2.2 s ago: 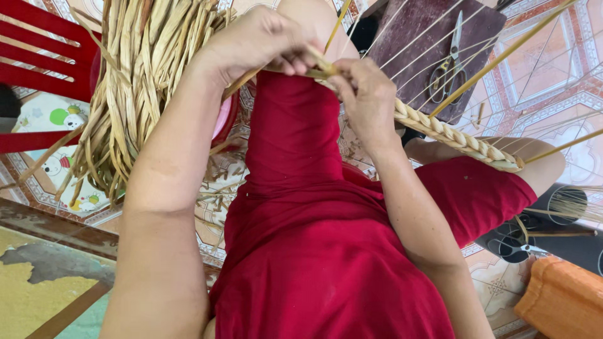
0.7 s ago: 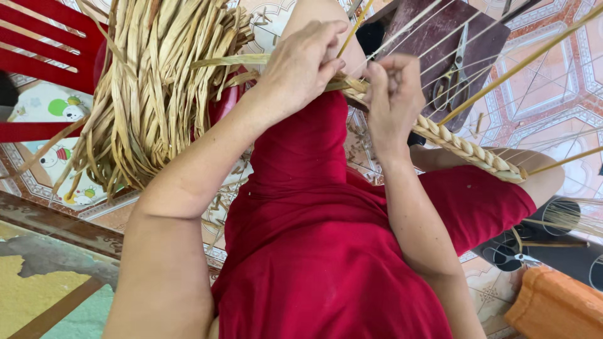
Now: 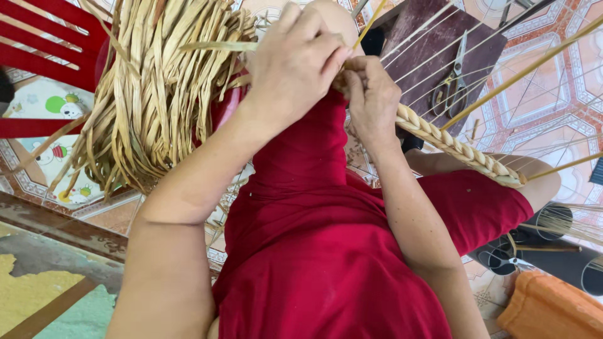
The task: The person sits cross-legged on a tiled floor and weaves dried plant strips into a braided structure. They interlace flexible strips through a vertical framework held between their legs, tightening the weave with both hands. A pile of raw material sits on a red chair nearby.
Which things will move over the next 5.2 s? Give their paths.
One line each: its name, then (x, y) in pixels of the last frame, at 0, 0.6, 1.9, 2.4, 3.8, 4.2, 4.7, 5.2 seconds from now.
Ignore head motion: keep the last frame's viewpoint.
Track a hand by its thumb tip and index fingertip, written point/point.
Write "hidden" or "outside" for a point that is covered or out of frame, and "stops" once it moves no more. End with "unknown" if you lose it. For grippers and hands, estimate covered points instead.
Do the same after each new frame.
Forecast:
braided weaving on stick and string frame: (437, 136) (433, 132) (382, 120) (382, 122) (437, 139) (435, 139) (432, 140) (439, 144)
greenish dried plant strip: (226, 46) (239, 80) (249, 67) (255, 56) (355, 64) (349, 53) (417, 86) (428, 104)
short dried plant strip: hidden (383, 17) (303, 36) (277, 35) (307, 50) (313, 49) (318, 68) (321, 117)
left hand: (342, 50)/(339, 42) (344, 46)/(360, 23) (327, 83)/(323, 85) (317, 77)/(320, 85) (337, 82)/(342, 71) (337, 84)/(344, 74) (327, 92)/(333, 59) (328, 94)/(332, 83)
right hand: (349, 70)/(350, 65) (351, 56)/(351, 52) (329, 51)/(343, 36) (307, 63)/(322, 55) (365, 69)/(364, 56) (361, 69)/(387, 33) (377, 86)/(381, 76) (382, 100)/(385, 93)

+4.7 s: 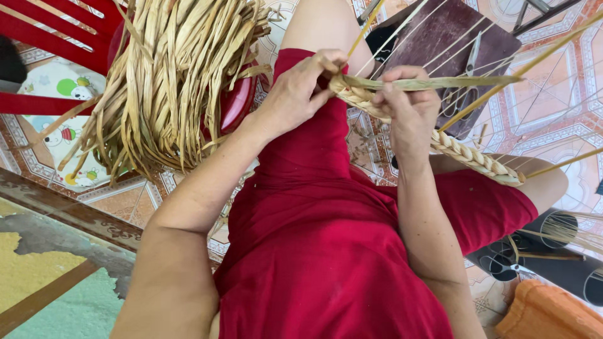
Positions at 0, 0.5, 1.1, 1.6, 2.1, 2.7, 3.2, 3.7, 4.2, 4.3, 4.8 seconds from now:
braided weaving on stick and string frame: (439, 140) (446, 145) (436, 137) (431, 135) (442, 140) (447, 144) (401, 117) (430, 130) (421, 129) (450, 145) (435, 133)
greenish dried plant strip: (429, 83) (438, 101) (346, 108) (352, 141) stops
short dried plant strip: (330, 66) (331, 114) (379, 82) (377, 62) (367, 95) hidden hidden hidden hidden hidden hidden
long pale dried plant strip: hidden hidden hidden hidden hidden hidden hidden (441, 156) (504, 177) (461, 148) (461, 140)
left hand: (338, 90)/(345, 57) (338, 92)/(343, 81) (349, 79)/(352, 73) (355, 68)/(356, 63) (360, 62)/(362, 66) (188, 26)/(182, 10) outside (346, 72)/(346, 65) (348, 83)/(341, 78) (347, 83)/(341, 80) (341, 88)/(340, 81)
right hand: (387, 86)/(391, 76) (391, 99)/(395, 93) (367, 128)/(357, 120) (361, 76)/(362, 69) (379, 101)/(390, 105) (397, 105)/(396, 104) (401, 89)/(417, 56) (553, 161)/(560, 158) (437, 133)/(444, 126) (383, 98)/(388, 91) (357, 85)/(362, 77)

